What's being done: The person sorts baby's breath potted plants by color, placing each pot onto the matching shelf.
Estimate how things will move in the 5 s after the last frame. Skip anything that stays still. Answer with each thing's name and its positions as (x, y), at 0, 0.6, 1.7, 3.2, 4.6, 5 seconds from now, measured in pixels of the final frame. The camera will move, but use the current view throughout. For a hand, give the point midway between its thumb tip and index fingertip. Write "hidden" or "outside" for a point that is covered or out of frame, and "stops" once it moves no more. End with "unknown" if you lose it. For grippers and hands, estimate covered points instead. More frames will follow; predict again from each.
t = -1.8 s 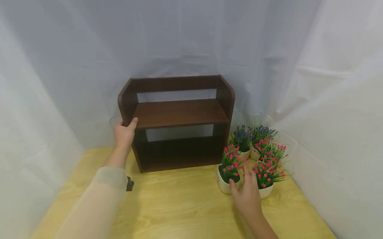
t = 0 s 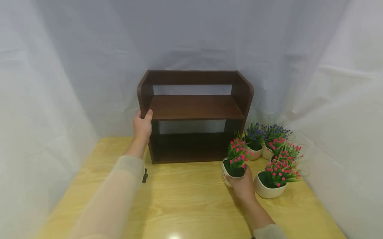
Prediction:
pink baby's breath in white pot: (235, 165) (217, 159) (186, 152) (178, 144) stops
right hand: (230, 167) (210, 161) (182, 154) (174, 148) (179, 146) (187, 147)

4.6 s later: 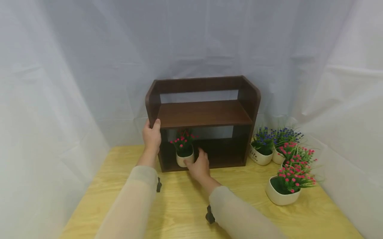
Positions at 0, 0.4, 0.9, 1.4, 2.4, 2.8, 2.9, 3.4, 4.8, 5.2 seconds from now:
pink baby's breath in white pot: (287, 185) (287, 185) (287, 185) (287, 185) (287, 185) (287, 185) (287, 185) (290, 186) (279, 185) (260, 179)
right hand: (187, 153) (195, 153) (214, 156) (233, 166) (266, 188) (277, 196) (278, 196) (284, 188) (268, 181) (249, 177)

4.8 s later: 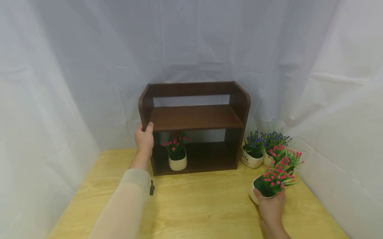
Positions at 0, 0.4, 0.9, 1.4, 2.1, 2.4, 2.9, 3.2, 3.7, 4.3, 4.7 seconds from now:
pink baby's breath in white pot: (269, 186) (251, 181) (232, 175) (218, 169) (209, 162) (207, 158) (204, 154) (203, 153) (201, 151) stops
right hand: (259, 183) (240, 179) (223, 176) (210, 171) (205, 162) (203, 160) (201, 156) (200, 154) (199, 152) (200, 152) (205, 152)

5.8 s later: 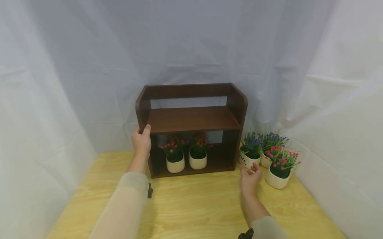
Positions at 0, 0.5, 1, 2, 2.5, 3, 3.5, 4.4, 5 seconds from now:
pink baby's breath in white pot: (280, 169) (280, 169) (280, 169) (280, 168) (281, 169) (270, 169) (254, 171) (226, 169) (223, 162)
right hand: (241, 163) (259, 172) (272, 175) (273, 170) (274, 170) (263, 171) (244, 172) (220, 172) (218, 164)

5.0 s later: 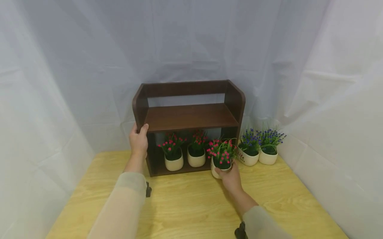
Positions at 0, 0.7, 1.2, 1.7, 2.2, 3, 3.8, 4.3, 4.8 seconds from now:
pink baby's breath in white pot: (221, 160) (220, 154) (219, 150) (218, 148) stops
right hand: (217, 162) (215, 155) (214, 152) (213, 149) (214, 150) (216, 152) (229, 161) (242, 159) (246, 155)

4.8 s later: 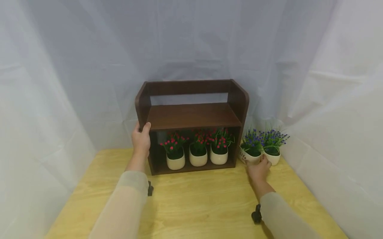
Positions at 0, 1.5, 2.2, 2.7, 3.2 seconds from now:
purple baby's breath in white pot: (251, 148) (249, 149) (252, 149) (258, 143) (254, 139)
right hand: (248, 155) (241, 153) (246, 153) (250, 149) (245, 146)

